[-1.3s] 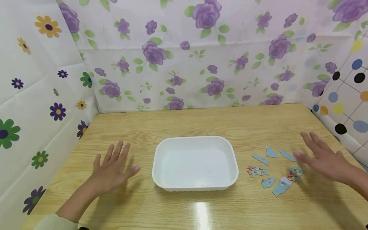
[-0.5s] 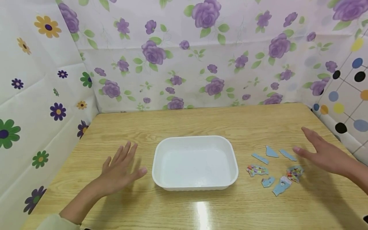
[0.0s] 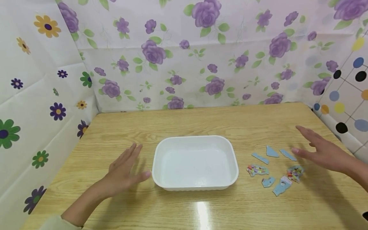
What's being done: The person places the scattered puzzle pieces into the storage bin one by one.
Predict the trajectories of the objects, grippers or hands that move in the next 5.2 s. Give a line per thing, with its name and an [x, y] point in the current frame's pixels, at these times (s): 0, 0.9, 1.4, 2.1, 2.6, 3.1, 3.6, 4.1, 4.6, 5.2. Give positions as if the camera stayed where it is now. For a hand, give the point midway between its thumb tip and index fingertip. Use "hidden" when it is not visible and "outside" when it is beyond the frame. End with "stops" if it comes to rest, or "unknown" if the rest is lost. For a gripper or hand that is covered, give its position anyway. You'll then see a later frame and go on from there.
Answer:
left hand: [145, 156] [153, 164] [156, 166] stops
right hand: [289, 136] [284, 139] [283, 144] [280, 147] [281, 151] [281, 152] [283, 153] [285, 154] stops

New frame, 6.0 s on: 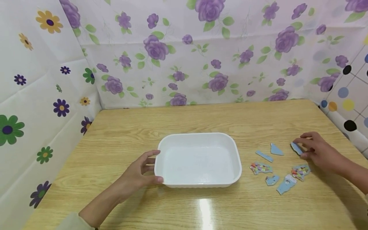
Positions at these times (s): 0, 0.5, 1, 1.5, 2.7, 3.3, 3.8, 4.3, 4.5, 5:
narrow light blue puzzle piece: [297, 149] [295, 142] [288, 136] [276, 132] [243, 118] [220, 119] [209, 121] [198, 125] [195, 128] [187, 140]
right hand: [292, 148] [291, 140] [282, 135] [272, 130] [240, 117] [218, 119] [207, 120] [196, 124] [192, 127] [186, 139]

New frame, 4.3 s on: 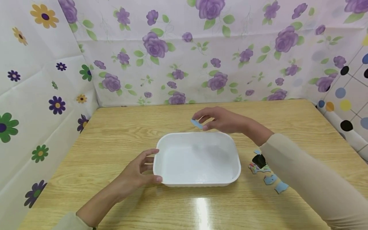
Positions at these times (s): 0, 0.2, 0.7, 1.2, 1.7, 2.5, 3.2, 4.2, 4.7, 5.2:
narrow light blue puzzle piece: [197, 124] [194, 127] [187, 139] [175, 146] [170, 146] [176, 154] stops
right hand: [195, 123] [192, 126] [185, 138] [174, 145] [168, 146] [170, 143] [188, 135] [223, 125] [241, 124] [258, 127]

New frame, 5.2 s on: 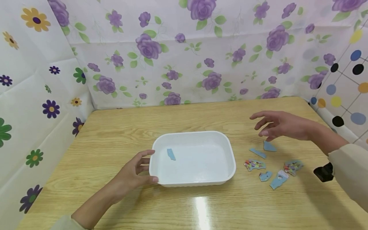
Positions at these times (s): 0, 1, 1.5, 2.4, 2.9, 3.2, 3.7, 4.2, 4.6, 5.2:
triangular light blue puzzle piece: [269, 147] [269, 147] [269, 147] [269, 148] [270, 148] [269, 145] [269, 136] [262, 132] [254, 126] [242, 121]
right hand: [252, 126] [267, 135] [266, 141] [264, 146] [265, 146] [265, 143] [266, 134] [259, 130] [251, 124] [239, 120]

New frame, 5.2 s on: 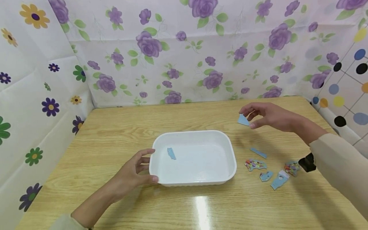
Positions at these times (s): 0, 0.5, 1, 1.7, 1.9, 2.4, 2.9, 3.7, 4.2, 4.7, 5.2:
triangular light blue puzzle piece: [243, 121] [231, 119] [220, 125] [201, 134] [195, 138] [189, 145] [183, 145] [188, 156] stops
right hand: [241, 119] [229, 118] [218, 123] [199, 132] [194, 136] [188, 142] [183, 144] [181, 147] [182, 148] [186, 144] [194, 141]

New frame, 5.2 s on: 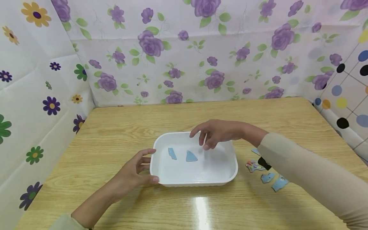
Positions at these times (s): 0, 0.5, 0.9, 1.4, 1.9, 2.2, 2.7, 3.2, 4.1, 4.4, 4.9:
right hand: [195, 142] [209, 134] [222, 129] [245, 127] [259, 130] [266, 135] [279, 138] [287, 146] [295, 167] [292, 167] [292, 169]

